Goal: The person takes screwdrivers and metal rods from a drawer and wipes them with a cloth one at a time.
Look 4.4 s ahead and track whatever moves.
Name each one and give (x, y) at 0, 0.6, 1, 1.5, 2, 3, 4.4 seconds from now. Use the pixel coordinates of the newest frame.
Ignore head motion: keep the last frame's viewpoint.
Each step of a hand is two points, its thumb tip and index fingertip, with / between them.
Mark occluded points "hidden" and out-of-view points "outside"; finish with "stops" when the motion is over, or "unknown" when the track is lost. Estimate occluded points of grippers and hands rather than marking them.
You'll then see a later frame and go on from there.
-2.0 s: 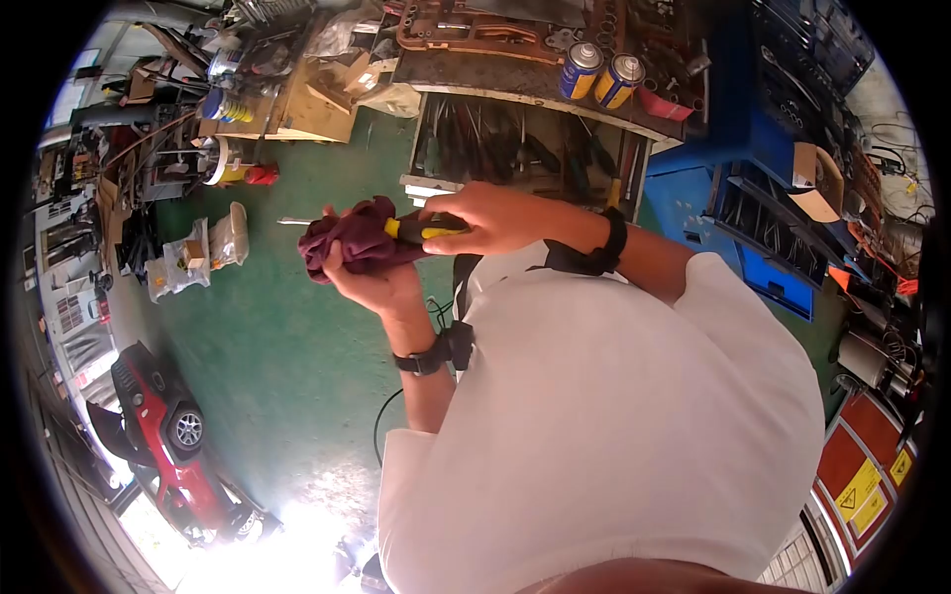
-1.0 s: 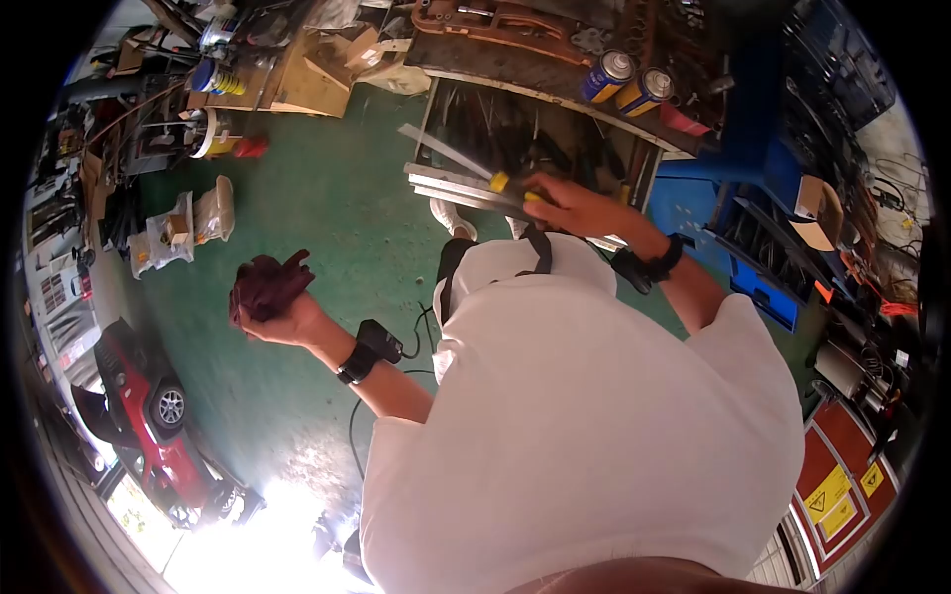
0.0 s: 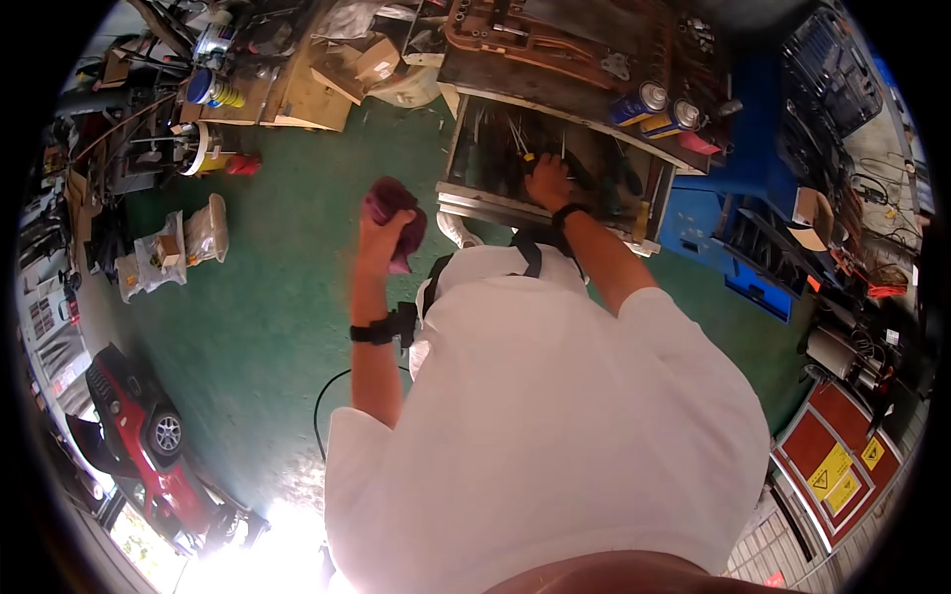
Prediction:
maroon cloth: (395, 217) (372, 236) (366, 215) (403, 193) (332, 181) (251, 197) (194, 254)
long green-handled screwdriver: hidden (484, 148) (499, 165) (478, 163) (321, 140) (368, 199) (428, 142)
left hand: (409, 212)/(395, 190) (385, 233)/(373, 209) (374, 210)/(369, 189) (405, 195)/(405, 170) (334, 190)/(324, 141) (221, 207)/(234, 157) (164, 279)/(160, 249)
right hand: (529, 172)/(546, 158) (463, 164)/(498, 147) (502, 193)/(508, 197) (500, 221)/(510, 220) (399, 211)/(404, 180) (448, 253)/(446, 219) (488, 227)/(492, 209)

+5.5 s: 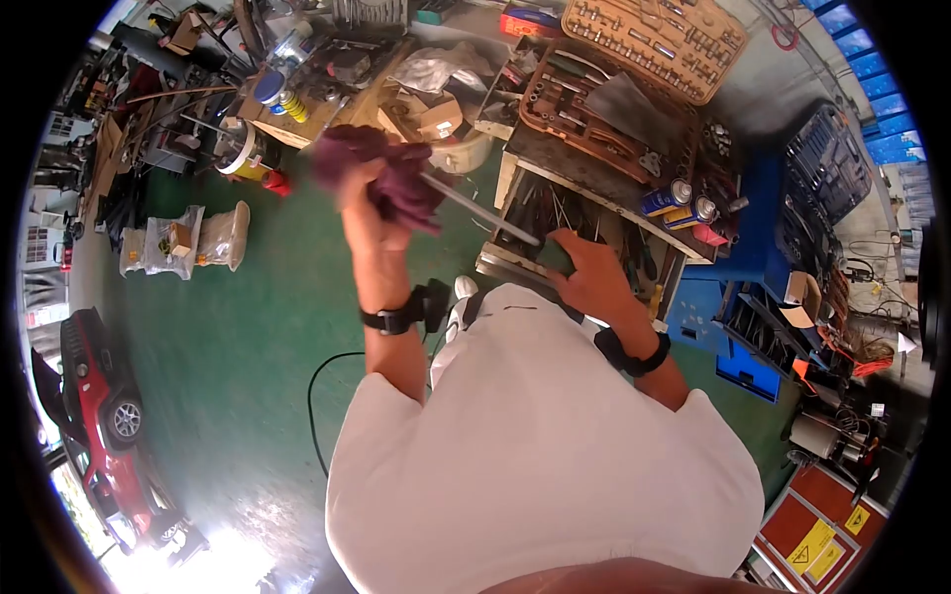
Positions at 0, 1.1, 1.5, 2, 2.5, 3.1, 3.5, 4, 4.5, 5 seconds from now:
maroon cloth: (380, 174) (431, 253) (482, 261) (478, 311) (545, 365) (501, 408) (479, 428) (436, 412) (452, 412) (449, 424)
long green-handled screwdriver: (483, 214) (415, 212) (477, 221) (481, 281) (574, 332) (556, 369) (542, 381) (570, 405) (555, 401) (530, 419)
left hand: (374, 165)/(389, 141) (430, 269)/(424, 199) (489, 284)/(496, 242) (478, 322)/(480, 274) (540, 388)/(569, 350) (506, 436)/(513, 378) (494, 433)/(491, 404) (453, 418)/(428, 390) (465, 413)/(441, 377) (439, 436)/(423, 385)
right hand: (555, 264)/(558, 238) (497, 316)/(489, 274) (508, 304)/(510, 249) (660, 221)/(575, 233) (588, 347)/(570, 319) (536, 389)/(542, 377) (519, 397)/(537, 401) (574, 398)/(579, 392) (540, 400)/(549, 400) (511, 418)/(522, 419)

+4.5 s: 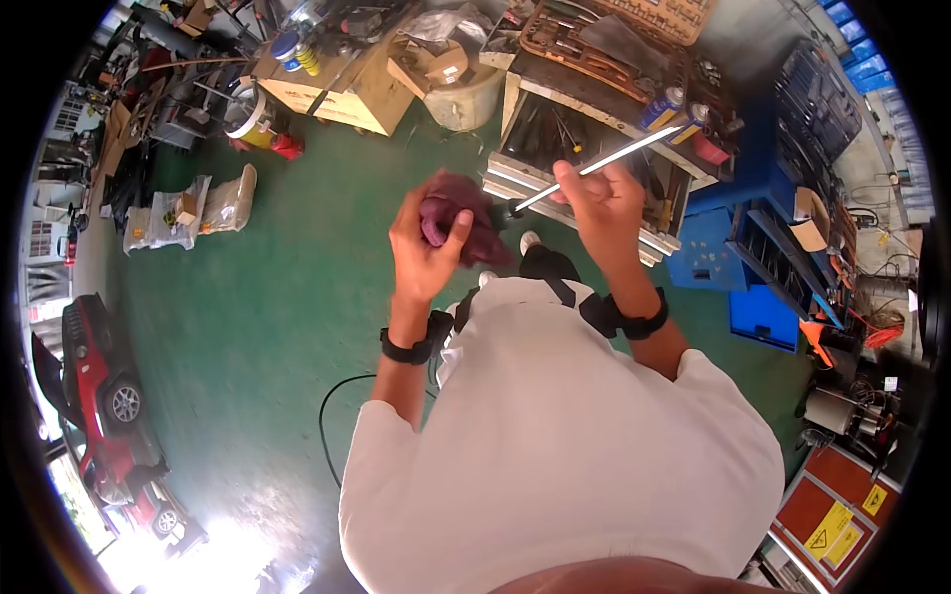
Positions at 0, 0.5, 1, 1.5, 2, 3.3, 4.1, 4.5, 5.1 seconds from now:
maroon cloth: (461, 220) (457, 231) (468, 267) (462, 259) (472, 237) (522, 257) (454, 287) (473, 269) (546, 196)
long green-handled screwdriver: (576, 174) (552, 180) (509, 197) (465, 179) (391, 186) (457, 257) (397, 307) (429, 282) (445, 243)
left hand: (475, 216)/(449, 176) (444, 242)/(429, 184) (488, 296)/(471, 218) (499, 284)/(452, 201) (499, 255)/(426, 180) (488, 255)/(463, 260) (411, 304)/(404, 309) (452, 270)/(439, 280) (467, 239)/(439, 257)
right hand: (560, 168)/(570, 179) (530, 177)/(543, 187) (479, 222)/(486, 217) (482, 227)/(488, 191) (486, 284)/(476, 198) (537, 269)/(521, 231) (481, 295)/(442, 266) (493, 269)/(438, 252) (561, 196)/(540, 187)

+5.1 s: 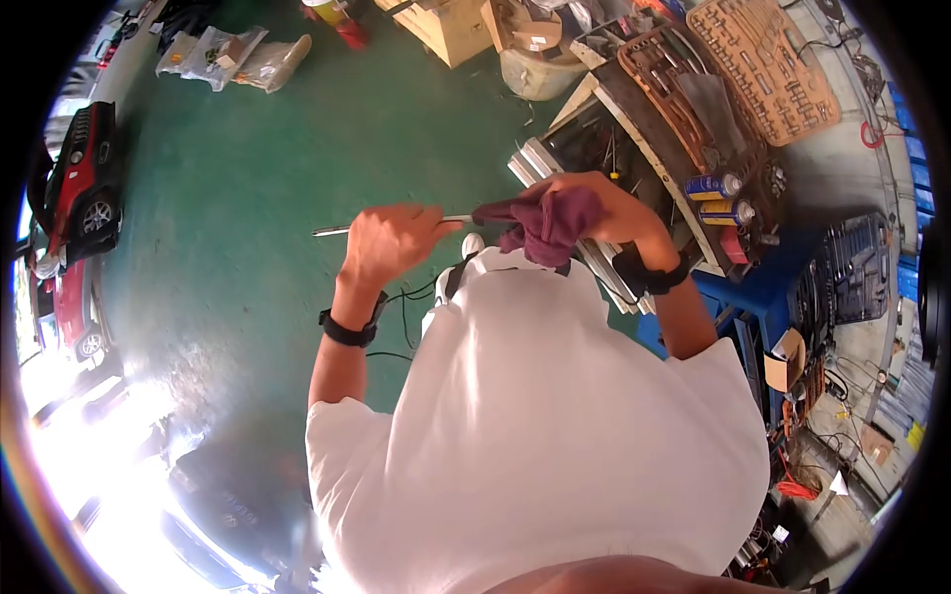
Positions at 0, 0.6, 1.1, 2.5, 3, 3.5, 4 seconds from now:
maroon cloth: (550, 224) (562, 144) (499, 211) (588, 118) (580, 198) (588, 202) (582, 234)
long green-handled screwdriver: (434, 221) (414, 216) (417, 223) (482, 231) (510, 245) (510, 256) (509, 258)
left hand: (456, 226)/(422, 232) (449, 217)/(418, 224) (448, 221)/(430, 225) (492, 227)/(476, 234) (530, 242)/(517, 240) (542, 247)/(521, 251) (540, 248)/(512, 267)
right hand: (565, 231)/(549, 213) (567, 157)/(570, 109) (509, 233)/(490, 197) (580, 139)/(576, 121) (588, 220)/(574, 202) (597, 239)/(572, 202) (592, 255)/(576, 216)

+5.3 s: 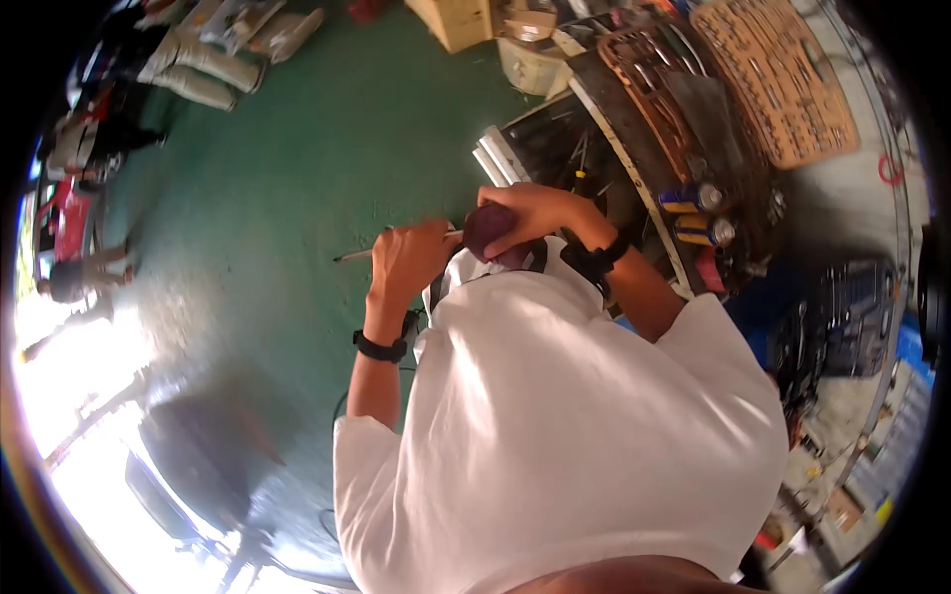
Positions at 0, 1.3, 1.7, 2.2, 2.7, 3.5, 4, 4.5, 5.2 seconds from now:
maroon cloth: (492, 232) (574, 245) (550, 293) (587, 344) (580, 374) (579, 284) (568, 278) (602, 257) (586, 288)
long green-handled screwdriver: (434, 238) (510, 225) (511, 258) (580, 308) (588, 319) (587, 234) (575, 226) (587, 209) (614, 200)
left hand: (460, 231)/(431, 241) (528, 234)/(512, 225) (524, 278)/(517, 270) (577, 329)/(576, 309) (584, 339)/(583, 309) (579, 262)/(579, 236) (568, 250)/(562, 225) (597, 223)/(571, 200) (619, 210)/(584, 182)
right hand: (491, 253)/(489, 216) (573, 245)/(586, 232) (537, 302)/(556, 285) (577, 351)/(598, 341) (574, 383)/(594, 380) (571, 291)/(597, 285) (559, 290)/(581, 280) (596, 272)/(619, 255) (582, 304)/(601, 309)

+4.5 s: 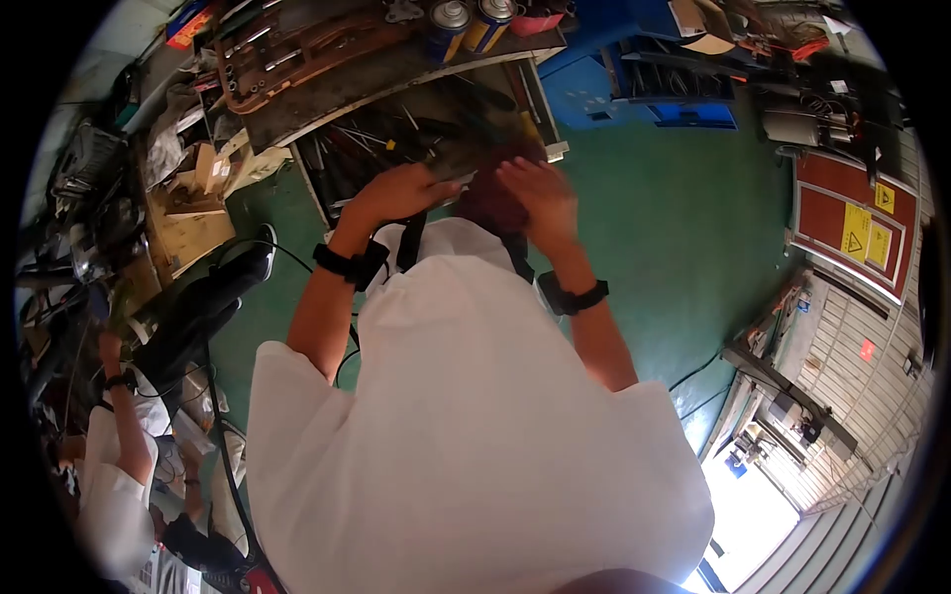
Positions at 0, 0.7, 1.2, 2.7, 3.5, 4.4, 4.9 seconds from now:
maroon cloth: (499, 190) (521, 189) (561, 187) (586, 176) (514, 175) (507, 187) (456, 199)
long green-handled screwdriver: (440, 189) (438, 166) (461, 184) (437, 194) (443, 195) (422, 185) (394, 215)
left hand: (460, 186)/(425, 201) (451, 166)/(409, 196) (484, 187)/(452, 198) (458, 196)/(432, 206) (467, 191)/(435, 210) (429, 182)/(409, 195) (423, 221)/(404, 218)
right hand: (514, 198)/(503, 172) (538, 199)/(548, 179) (560, 198)/(593, 168) (580, 182)/(604, 145) (501, 195)/(509, 143) (500, 219)/(512, 170) (459, 224)/(446, 173)

